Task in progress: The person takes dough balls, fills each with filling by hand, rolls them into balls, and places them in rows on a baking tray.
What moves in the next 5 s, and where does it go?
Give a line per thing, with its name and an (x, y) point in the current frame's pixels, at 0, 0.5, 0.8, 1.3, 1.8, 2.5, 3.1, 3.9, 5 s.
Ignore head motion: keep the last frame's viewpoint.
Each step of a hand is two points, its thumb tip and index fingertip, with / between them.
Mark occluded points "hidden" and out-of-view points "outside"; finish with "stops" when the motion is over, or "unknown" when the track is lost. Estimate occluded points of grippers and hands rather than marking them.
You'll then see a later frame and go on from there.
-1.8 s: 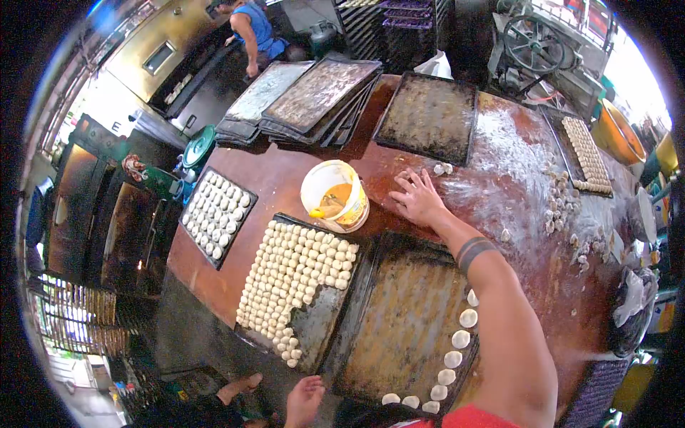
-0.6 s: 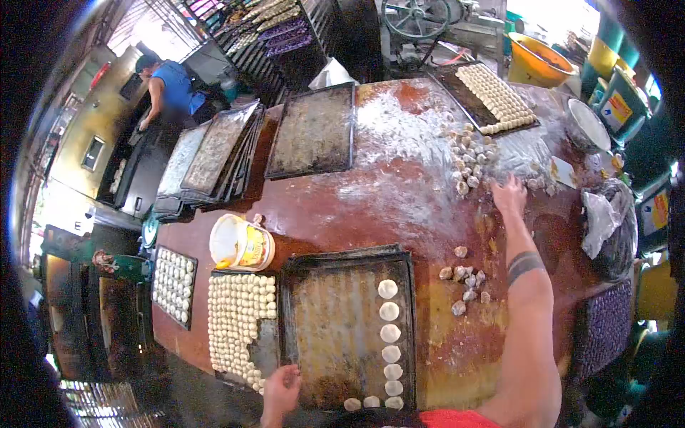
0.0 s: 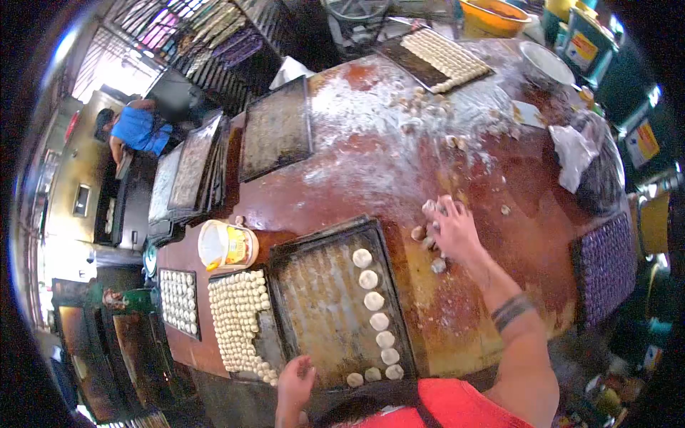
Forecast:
pale dough ball: hidden hidden hidden hidden (306, 339) (305, 372) (299, 398) (337, 380) (330, 387)
handful of floured filling pieces: (437, 209) (444, 274) stops
floured brown filling piece: hidden hidden (362, 356) outside (330, 362) hidden hidden hidden hidden
left hand: (312, 370)/(305, 359) (323, 370)/(319, 357) (315, 369)/(313, 357) (256, 334)/(256, 329) (302, 346)/(299, 334) (295, 386)/(298, 369) (293, 405)/(299, 390) (304, 376)/(296, 361) (303, 363)/(304, 352)
right hand: (434, 230)/(430, 212) (492, 308)/(498, 299) (367, 358)/(358, 348) outside (331, 365)/(329, 354) (299, 380)/(300, 366) (291, 402)/(281, 400) (343, 387)/(335, 374) (307, 374)/(306, 368)

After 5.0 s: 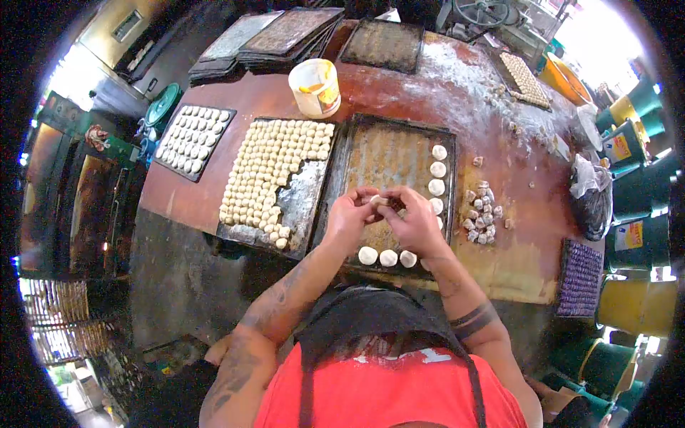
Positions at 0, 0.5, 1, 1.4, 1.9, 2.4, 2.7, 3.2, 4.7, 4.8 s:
pale dough ball: (377, 200) (398, 174) (377, 153) (388, 183) (346, 254) stops
pale dough ball: hidden hidden hidden hidden hidden hidden (320, 206) (393, 194) (411, 238) (411, 239)
floured brown filling piece: hidden hidden hidden hidden hidden hidden (441, 211) (396, 200) hidden hidden
left hand: (376, 202)/(377, 194) (394, 178)/(395, 165) (378, 158)/(376, 149) (382, 185)/(387, 180) (316, 231)/(306, 209) (293, 232)/(290, 232) (324, 211)/(321, 203) (394, 195)/(395, 186) (386, 220)/(381, 191) (376, 223)/(373, 205)
right hand: (389, 206)/(390, 200) (402, 179)/(405, 171) (389, 174)/(389, 158) (369, 192)/(375, 177) (350, 253)/(343, 244) (466, 222)/(464, 215) (438, 218)/(440, 206) (401, 202)/(403, 187) (418, 240)/(418, 227) (412, 247)/(412, 230)

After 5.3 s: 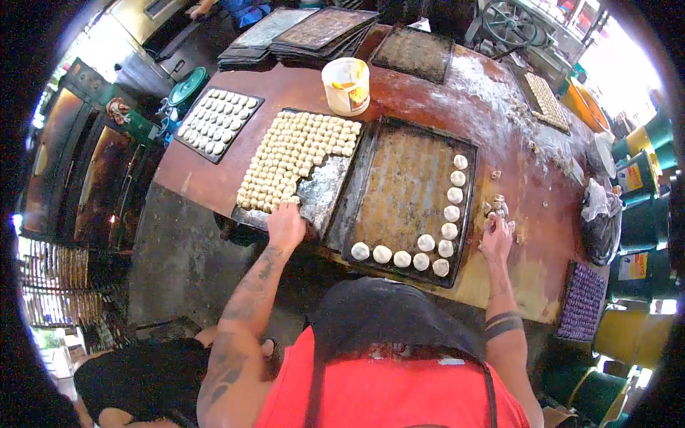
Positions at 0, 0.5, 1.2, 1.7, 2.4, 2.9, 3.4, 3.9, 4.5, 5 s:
pale dough ball: hidden (399, 193) (435, 178) (438, 199) (431, 223) stops
pale dough ball: hidden hidden hidden hidden hidden hidden (412, 187) (440, 174) (436, 187) (439, 191)
left hand: (297, 216)/(294, 214) (400, 195)/(401, 185) (429, 185)/(428, 169) (439, 199)/(444, 194) (394, 223)/(402, 206) (296, 201)/(295, 198) (411, 191)/(412, 184) (428, 176)/(430, 167) (441, 191)/(444, 177) (435, 202)/(428, 178)
right hand: (487, 225)/(491, 215) (405, 204)/(408, 190) (441, 180)/(445, 170) (425, 205)/(433, 186) (433, 230)/(434, 216) (486, 249)/(486, 243) (419, 193)/(419, 184) (434, 177)/(436, 171) (420, 198)/(426, 173) (439, 198)/(441, 188)

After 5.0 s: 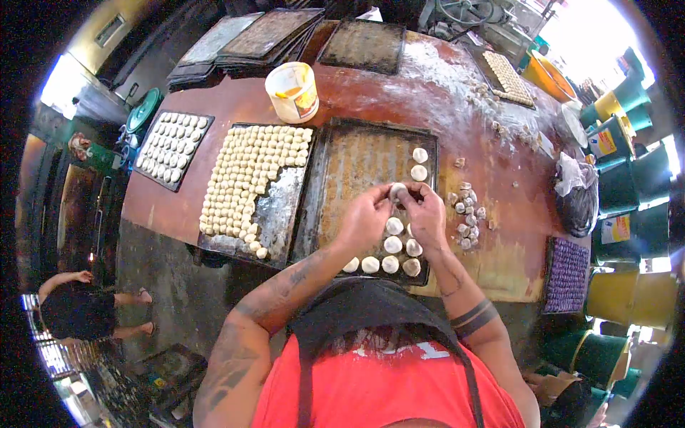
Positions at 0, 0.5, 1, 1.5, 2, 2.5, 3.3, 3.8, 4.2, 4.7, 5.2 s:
white and yellow plastic tub: (292, 92) (292, 92) (291, 85) (285, 75) stops
pale dough ball: hidden hidden hidden hidden hidden (365, 196) (390, 174) (394, 194) (401, 188) (407, 162) (396, 183)
left hand: (394, 206)/(384, 181) (316, 162)/(313, 154) (283, 91)/(286, 90) (258, 80)/(261, 85) (258, 189)/(257, 184) (364, 204)/(363, 190) (388, 180)/(384, 166) (399, 198)/(402, 175) (407, 193)/(404, 185) (404, 162)/(401, 153) (353, 206)/(351, 184)
right hand: (399, 198)/(401, 187) (382, 228)/(391, 201) (420, 214)/(421, 209) (451, 209)/(452, 195) (464, 203)/(456, 217) (374, 207)/(373, 196) (395, 179)/(398, 166) (382, 205)/(387, 188) (384, 203)/(388, 169) (402, 174)/(411, 156) (396, 187)/(399, 175)

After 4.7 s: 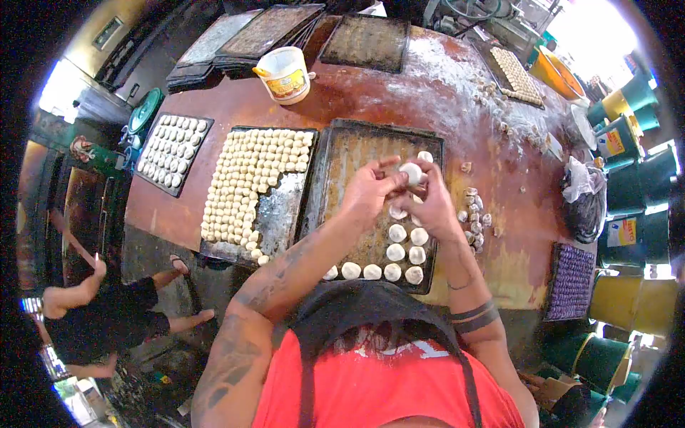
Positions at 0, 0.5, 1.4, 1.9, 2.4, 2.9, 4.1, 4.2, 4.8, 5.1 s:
pale dough ball: (410, 173) (399, 191) hidden hidden hidden hidden (398, 191) stops
pale dough ball: hidden hidden (357, 195) (392, 198) (382, 182) (394, 203) (400, 171) stops
pale dough ball: hidden hidden hidden hidden hidden hidden hidden (284, 204) (373, 203) (388, 186)
floured brown filling piece: hidden hidden (372, 204) (394, 211) hidden hidden hidden hidden hidden hidden
floured brown filling piece: hidden hidden hidden hidden hidden hidden hidden (415, 199) (374, 208) hidden
left hand: (407, 174)/(404, 161) (354, 215)/(352, 191) (355, 201)/(353, 186) (385, 205)/(387, 196) (379, 186)/(384, 177) (392, 202)/(392, 198) (262, 230)/(256, 225) (286, 210)/(282, 204) (371, 208)/(372, 193) (377, 200)/(376, 189)
right hand: (404, 186)/(414, 166) (400, 194)/(402, 181) (375, 214)/(378, 198) (392, 213)/(396, 203) (389, 208)/(390, 187) (378, 212)/(386, 202) (448, 182)/(450, 174) (412, 204)/(412, 189) (377, 216)/(379, 200) (389, 197)/(392, 181)

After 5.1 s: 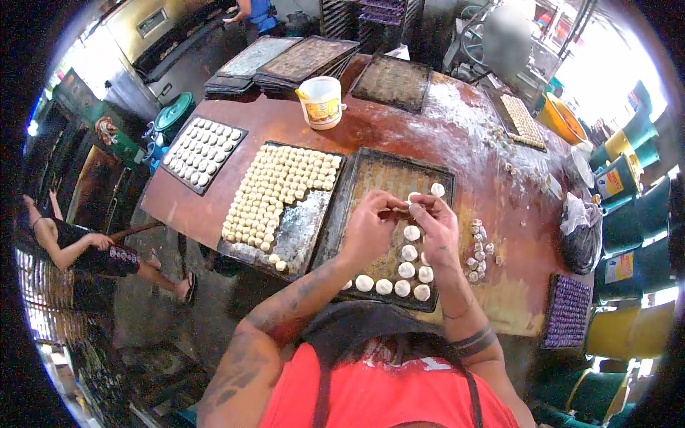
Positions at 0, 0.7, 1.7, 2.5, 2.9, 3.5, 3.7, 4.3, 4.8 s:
pale dough ball: (412, 200) (414, 214) (418, 184) stops
pale dough ball: hidden hidden hidden (382, 220) (397, 223) (396, 214) (410, 230) (386, 266) (385, 265)
left hand: (401, 211)/(401, 203) (413, 215)/(414, 213) (308, 256)/(305, 256) (379, 223)/(379, 217) (392, 220)/(394, 213) (397, 217)/(396, 208) (405, 231)/(413, 222) (367, 250)/(359, 224) (318, 267)/(316, 261)
right hand: (412, 208)/(415, 196) (399, 222)/(408, 213) (479, 222)/(479, 220) (385, 231)/(388, 221) (400, 230)/(403, 222) (392, 232)/(397, 209) (395, 237)/(399, 219) (389, 268)/(389, 253) (462, 260)/(463, 249)

